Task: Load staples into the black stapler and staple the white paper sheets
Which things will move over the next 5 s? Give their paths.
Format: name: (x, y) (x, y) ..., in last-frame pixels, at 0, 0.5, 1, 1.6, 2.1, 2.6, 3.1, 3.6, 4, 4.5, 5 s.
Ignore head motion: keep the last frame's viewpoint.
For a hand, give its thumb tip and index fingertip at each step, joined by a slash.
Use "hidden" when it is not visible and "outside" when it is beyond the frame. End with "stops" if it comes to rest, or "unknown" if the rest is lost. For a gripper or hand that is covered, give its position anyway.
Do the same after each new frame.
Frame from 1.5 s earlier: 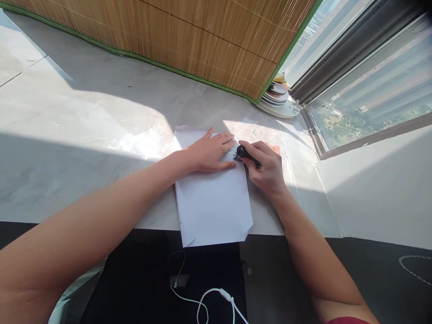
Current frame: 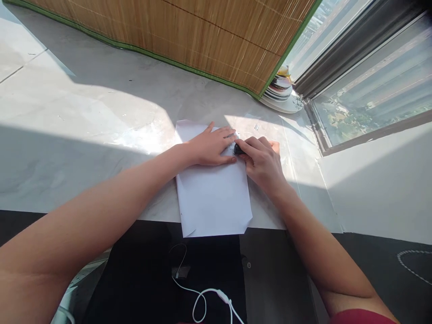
black stapler: (241, 149) (249, 145) (247, 147) (245, 148) (245, 149) (238, 149) (245, 145) (262, 138) (210, 143) (264, 158) (262, 163)
white paper sheets: (213, 182) (213, 182) (213, 182) (213, 182) (213, 182) (213, 182) (213, 182) (216, 181) (209, 187) (265, 192) (264, 187)
left hand: (237, 160)/(242, 141) (237, 160)/(242, 138) (237, 159)/(242, 138) (237, 159)/(242, 138) (236, 159)/(242, 138) (237, 158)/(241, 141) (236, 159)/(241, 137) (237, 142)/(240, 127) (182, 91)/(190, 107) (75, 111)/(67, 102) (70, 117)/(64, 102)
right hand: (243, 153)/(231, 141) (250, 151)/(241, 132) (247, 152)/(239, 133) (245, 153)/(236, 135) (245, 153)/(235, 136) (242, 155)/(229, 140) (250, 149)/(239, 134) (266, 143)/(266, 134) (212, 147)/(215, 146) (262, 161)/(263, 161) (266, 146)/(259, 136)

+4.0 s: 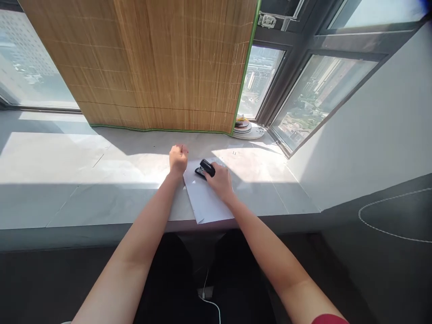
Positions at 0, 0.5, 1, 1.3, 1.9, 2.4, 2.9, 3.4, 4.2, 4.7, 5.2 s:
black stapler: (205, 169) (242, 171) (245, 175) (231, 173) (158, 177) (191, 176) (198, 175) (206, 182) (203, 183) (176, 194) (203, 185)
white paper sheets: (208, 193) (243, 190) (247, 189) (233, 188) (160, 195) (192, 192) (201, 194) stops
left hand: (185, 146)/(190, 152) (131, 169)/(124, 165) (129, 173)/(123, 166) (129, 172)/(123, 166) (129, 173)/(123, 165) (129, 173)/(123, 166) (138, 175)/(145, 171) (183, 184)/(187, 179) (179, 184)/(186, 179) (156, 173)/(168, 166) (155, 178)/(165, 168)
right hand: (207, 171)/(209, 170) (240, 173)/(243, 173) (242, 163)/(237, 158) (227, 163)/(223, 161) (160, 164)/(158, 155) (195, 166)/(192, 169) (195, 178)/(199, 171) (212, 185)/(211, 177) (204, 188)/(205, 180) (188, 196)/(175, 194) (205, 188)/(207, 183)

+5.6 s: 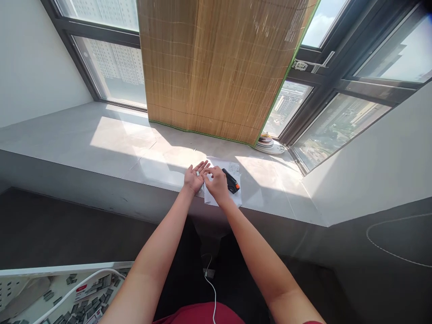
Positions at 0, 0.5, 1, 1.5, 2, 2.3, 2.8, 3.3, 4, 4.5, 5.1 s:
small strip of staples: (198, 175) (216, 171) (236, 167) (258, 162) stops
left hand: (193, 164)/(203, 159) (195, 164)/(204, 160) (197, 165)/(200, 164) (200, 166)/(201, 165) (197, 150)/(196, 149) (200, 154)/(196, 156) (199, 165)/(200, 162) (202, 162)/(200, 160) (209, 167)/(210, 168) (212, 174)/(215, 174) (215, 178)/(214, 177)
right hand: (206, 174)/(204, 173) (199, 174)/(198, 175) (261, 159)/(259, 156) (257, 175)/(252, 174) (248, 177)/(245, 180) (249, 178)/(245, 181) (249, 178)/(245, 181) (242, 177)/(237, 177) (229, 183)/(227, 175) (227, 186)/(225, 180) (229, 186)/(227, 179)

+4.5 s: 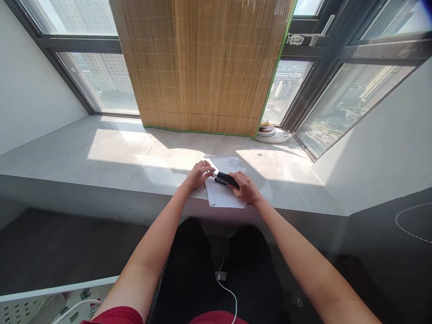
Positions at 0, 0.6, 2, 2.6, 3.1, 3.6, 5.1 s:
black stapler: (227, 180) (228, 179) (229, 180) (257, 165) (253, 166) (252, 167) (249, 167)
white paper sheets: (225, 184) (225, 184) (225, 184) (225, 184) (226, 182) (231, 182) (234, 187)
left hand: (212, 173)/(215, 172) (215, 177)/(214, 176) (216, 179)/(216, 173) (211, 169)/(211, 171) (229, 172)/(229, 166) (237, 174)/(236, 166) (241, 181)/(248, 177)
right hand: (229, 184)/(226, 178) (231, 184)/(228, 176) (231, 183)/(227, 176) (259, 168)/(258, 161) (258, 169)/(252, 159) (255, 169)/(248, 159) (255, 169)/(246, 159)

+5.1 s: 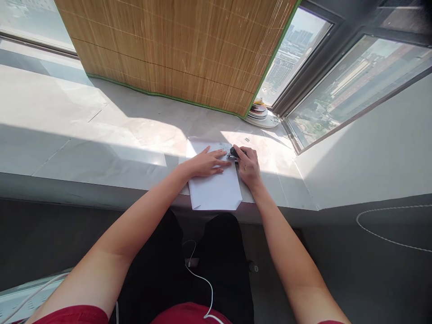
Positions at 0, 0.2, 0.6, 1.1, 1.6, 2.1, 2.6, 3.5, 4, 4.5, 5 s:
black stapler: (234, 154) (233, 155) (234, 155) (233, 156) (241, 153) (210, 154) (230, 159) (245, 165) (238, 162) (175, 150) (175, 150)
white paper sheets: (214, 177) (214, 177) (214, 177) (214, 177) (214, 177) (207, 176) (237, 178) (249, 179) (241, 178) (177, 166) (220, 172)
left hand: (222, 171)/(232, 166) (223, 171)/(232, 167) (223, 171)/(232, 167) (223, 171)/(232, 167) (222, 170)/(229, 164) (174, 124)/(184, 127) (142, 138)/(135, 134) (141, 139)/(134, 135) stops
right hand: (240, 158)/(232, 145) (240, 159)/(231, 146) (239, 160)/(229, 147) (237, 164)/(224, 151) (244, 158)/(244, 148) (217, 161)/(219, 156) (236, 167)/(237, 163) (274, 167)/(271, 172) (232, 143)/(231, 137) (167, 129)/(167, 121) (230, 142)/(230, 147)

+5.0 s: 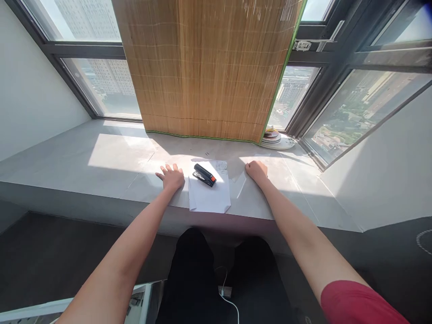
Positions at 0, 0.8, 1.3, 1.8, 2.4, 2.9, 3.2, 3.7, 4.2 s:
black stapler: (205, 175) (238, 173) (236, 177) (236, 178) (236, 177) (213, 177) (216, 177) (243, 179) hidden
left hand: (180, 169)/(175, 166) (179, 169)/(176, 167) (216, 176)/(219, 172) (221, 184)/(225, 181) (215, 182)/(220, 175) (189, 173)/(198, 165) (189, 173)/(197, 165) (193, 171)/(204, 163) (214, 163)/(244, 165)
right hand: (250, 164)/(251, 169) (240, 182)/(244, 180) (244, 182)/(243, 178) (255, 175)/(251, 181) (240, 183)/(239, 174) (217, 184)/(209, 183) (221, 184)/(213, 182) (242, 183)/(244, 178) (233, 181)/(225, 182)

